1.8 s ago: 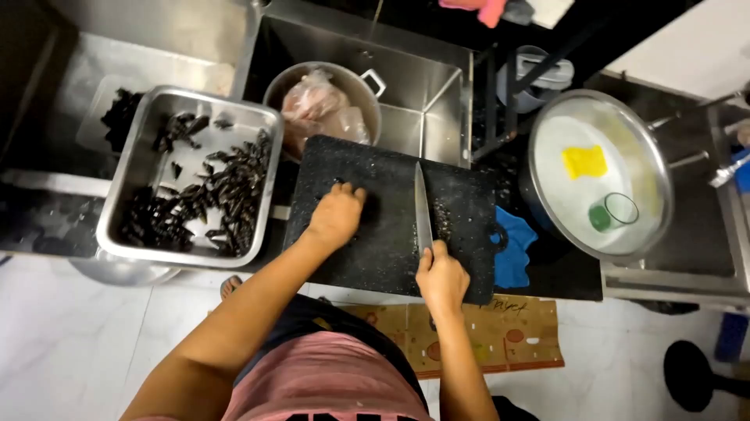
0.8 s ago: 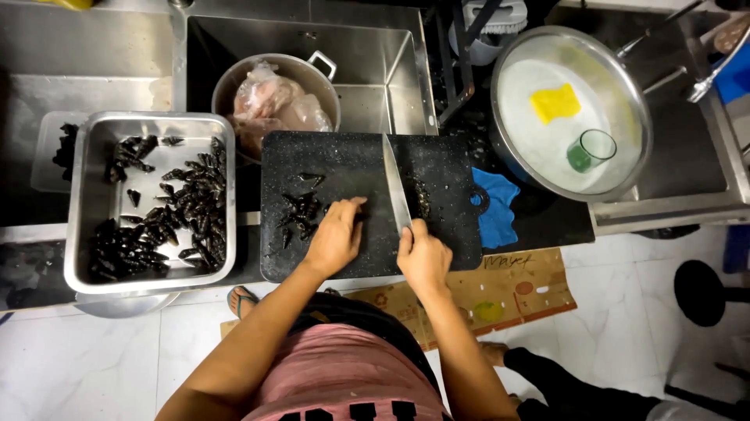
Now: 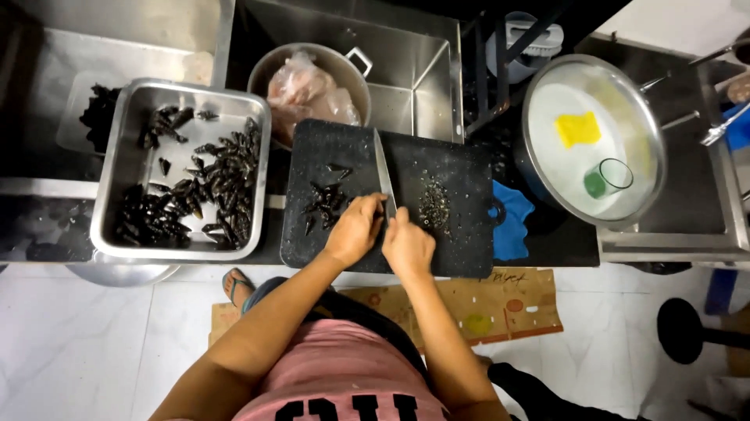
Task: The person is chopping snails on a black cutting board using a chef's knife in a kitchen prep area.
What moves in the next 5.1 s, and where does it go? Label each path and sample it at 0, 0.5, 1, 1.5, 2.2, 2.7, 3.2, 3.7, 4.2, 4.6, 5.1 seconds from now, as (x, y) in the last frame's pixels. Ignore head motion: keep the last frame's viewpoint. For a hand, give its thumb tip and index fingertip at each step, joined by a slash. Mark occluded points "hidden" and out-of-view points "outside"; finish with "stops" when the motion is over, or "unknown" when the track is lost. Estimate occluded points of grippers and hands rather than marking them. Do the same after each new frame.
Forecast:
chef's knife with black handle: (387, 187) (382, 189) (418, 219) (418, 224) (381, 209) (372, 212) (369, 210) (407, 214) (393, 231) (393, 233) (404, 229)
left hand: (383, 219)/(385, 198) (382, 223)/(382, 205) (377, 218)/(380, 207) (370, 206)/(376, 203) (364, 228)/(358, 221) (362, 228)/(357, 221) (363, 225)/(358, 219) (368, 228)/(361, 223) (353, 216)/(357, 213) (357, 208)/(373, 210) (365, 216)/(362, 216)
right hand: (390, 223)/(398, 217) (389, 228)/(398, 218) (420, 234)/(411, 237) (420, 250)/(410, 256) (389, 248)/(393, 211) (381, 254)/(380, 213) (384, 260)/(377, 218) (414, 239)/(420, 205) (399, 246)/(399, 217) (401, 255)/(405, 223) (410, 255)/(417, 221)

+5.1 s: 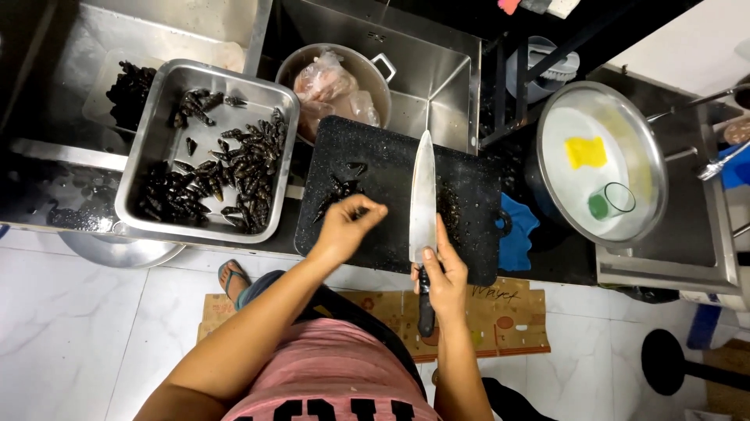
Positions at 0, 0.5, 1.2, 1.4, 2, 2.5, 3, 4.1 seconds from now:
chef's knife with black handle: (423, 226) (443, 232) (419, 216) (429, 199) (407, 195) (428, 206) (422, 210) (403, 188)
handful of dark snails: (342, 191) (350, 171) (339, 199) stops
left hand: (387, 210)/(384, 210) (365, 172)/(361, 165) (399, 227)/(404, 221) (393, 226)/(401, 208) (396, 223)/(400, 201) (393, 219)/(399, 195) (356, 135)/(358, 136) (387, 220)/(383, 218)
right hand: (427, 251)/(436, 219) (444, 252)/(457, 224) (423, 240)/(429, 212) (431, 225)/(440, 194) (411, 230)/(416, 198) (429, 230)/(439, 200) (423, 229)/(432, 208) (399, 221)/(410, 197)

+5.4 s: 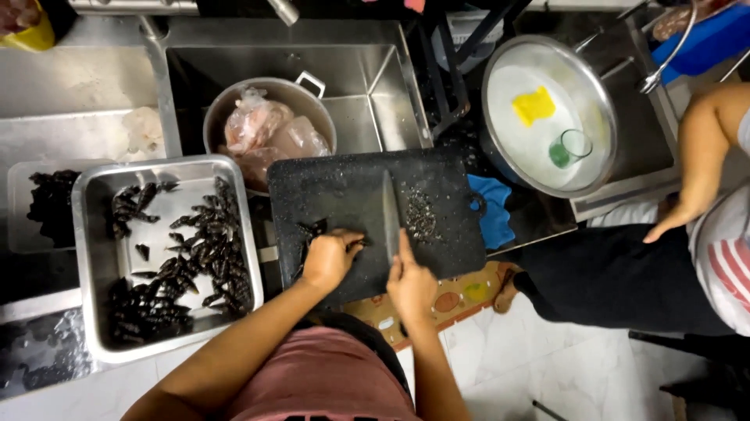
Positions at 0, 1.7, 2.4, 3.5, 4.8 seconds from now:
chef's knife with black handle: (391, 232) (393, 240) (399, 237) (376, 207) (373, 236)
left hand: (361, 246)/(360, 239) (330, 222)/(330, 207) (367, 226)/(361, 220) (350, 246)/(347, 237) (342, 245)/(337, 240)
right hand: (390, 257)/(394, 228) (399, 258)/(403, 229) (407, 267)/(410, 243) (375, 245)/(377, 210) (380, 251)/(387, 227)

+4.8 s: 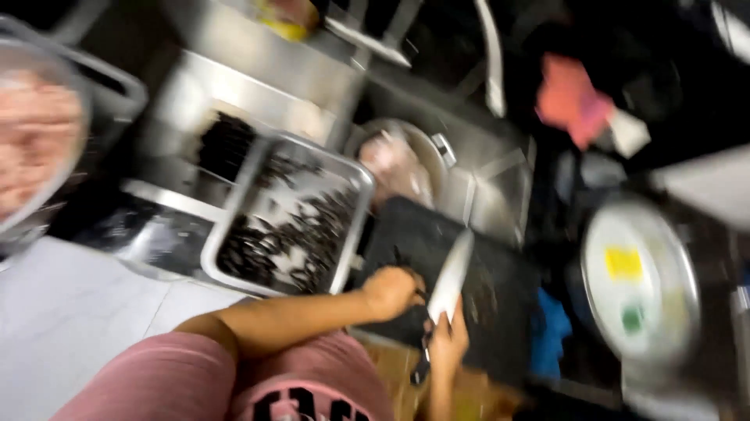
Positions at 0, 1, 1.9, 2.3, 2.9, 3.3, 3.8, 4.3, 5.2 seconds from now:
chef's knife with black handle: (444, 298) (449, 296) (461, 298) (458, 296) (442, 294) (444, 280) (433, 270) (437, 281) (436, 264)
handful of dark snails: (401, 264) (401, 264) (401, 264) (401, 264) (415, 275) (408, 270) (406, 282) (391, 287) (405, 282)
left hand: (424, 291)/(421, 284) (397, 263)/(394, 252) (419, 309)/(431, 296) (417, 310)/(420, 301) (421, 278)/(428, 273) (413, 277)/(414, 273) (413, 287)/(413, 284) (421, 273)/(417, 266) (405, 287)/(406, 280)
right hand: (444, 314)/(459, 298) (446, 310)/(462, 297) (451, 315)/(461, 307) (444, 321)/(445, 327) (438, 313)/(443, 313) (437, 301)/(458, 279) (425, 296)/(442, 271) (433, 302)/(451, 280) (430, 293)/(444, 267)

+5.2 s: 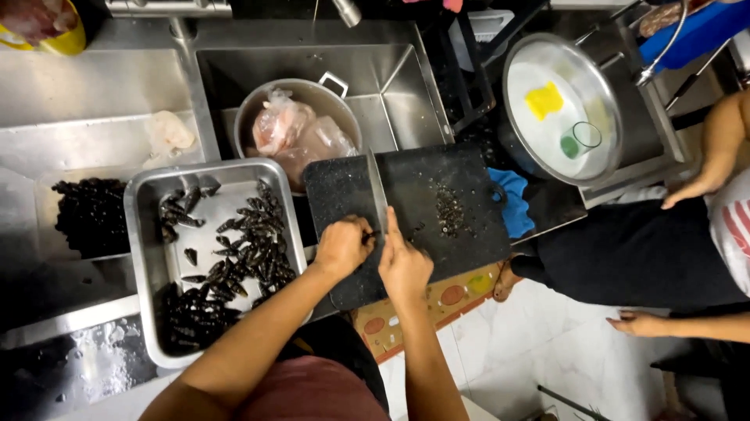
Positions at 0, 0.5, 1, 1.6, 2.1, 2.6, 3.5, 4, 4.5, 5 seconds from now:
chef's knife with black handle: (382, 210) (381, 223) (418, 238) (399, 224) (377, 231) (377, 236) (394, 227) (371, 209) (396, 227) (414, 249)
handful of dark snails: (366, 239) (354, 261) (348, 234) (359, 246) (357, 245) (353, 239) (358, 246) (357, 238) (349, 240) (353, 247)
left hand: (369, 242)/(367, 235) (365, 233)/(367, 222) (366, 258)/(357, 247) (362, 249)/(362, 241) (365, 244)/(364, 239) (362, 239)/(362, 228) (361, 248)/(360, 243) (361, 243)/(357, 238) (356, 225)/(363, 223) (356, 261)/(355, 267)
right hand: (392, 240)/(392, 209) (390, 246)/(389, 217) (420, 254)/(431, 230) (398, 252)/(405, 221) (385, 257)/(383, 227) (387, 256)/(386, 227) (399, 250)/(404, 221) (381, 236)/(384, 206) (401, 246)/(410, 219) (417, 262)/(426, 240)

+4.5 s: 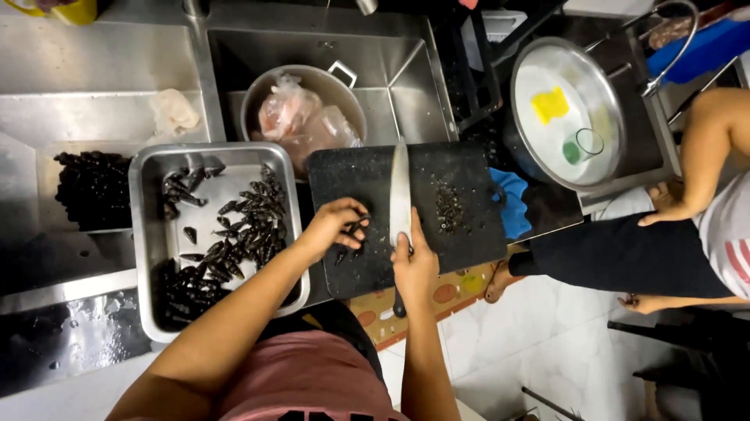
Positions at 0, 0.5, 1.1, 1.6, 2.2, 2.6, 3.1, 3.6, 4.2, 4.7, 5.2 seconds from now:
chef's knife with black handle: (400, 220) (416, 242) (382, 222) (370, 214) (359, 246) (371, 237) (416, 231) (391, 215) (390, 232) (384, 238) (385, 235)
handful of dark snails: (353, 229) (355, 237) (357, 245) (355, 231) (327, 238) (349, 240) (369, 242) (370, 239) (306, 197) hidden hidden
left hand: (360, 215)/(367, 214) (357, 251)/(355, 257) (359, 254)/(359, 246) (359, 248)/(352, 245) (333, 201)/(346, 223) (339, 256)/(336, 264) (373, 246)/(376, 240) (374, 246)/(372, 243) (330, 193)/(329, 193) (25, 133)/(2, 137) (246, 300)/(210, 230)
right hand: (404, 239)/(414, 213) (418, 256)/(428, 235) (382, 252)/(391, 224) (378, 255)/(382, 222) (373, 270)/(375, 242) (392, 270)/(387, 243) (419, 252)/(425, 225) (397, 244)/(399, 216) (397, 249)/(404, 227) (388, 248)/(397, 225) (387, 246)/(397, 224)

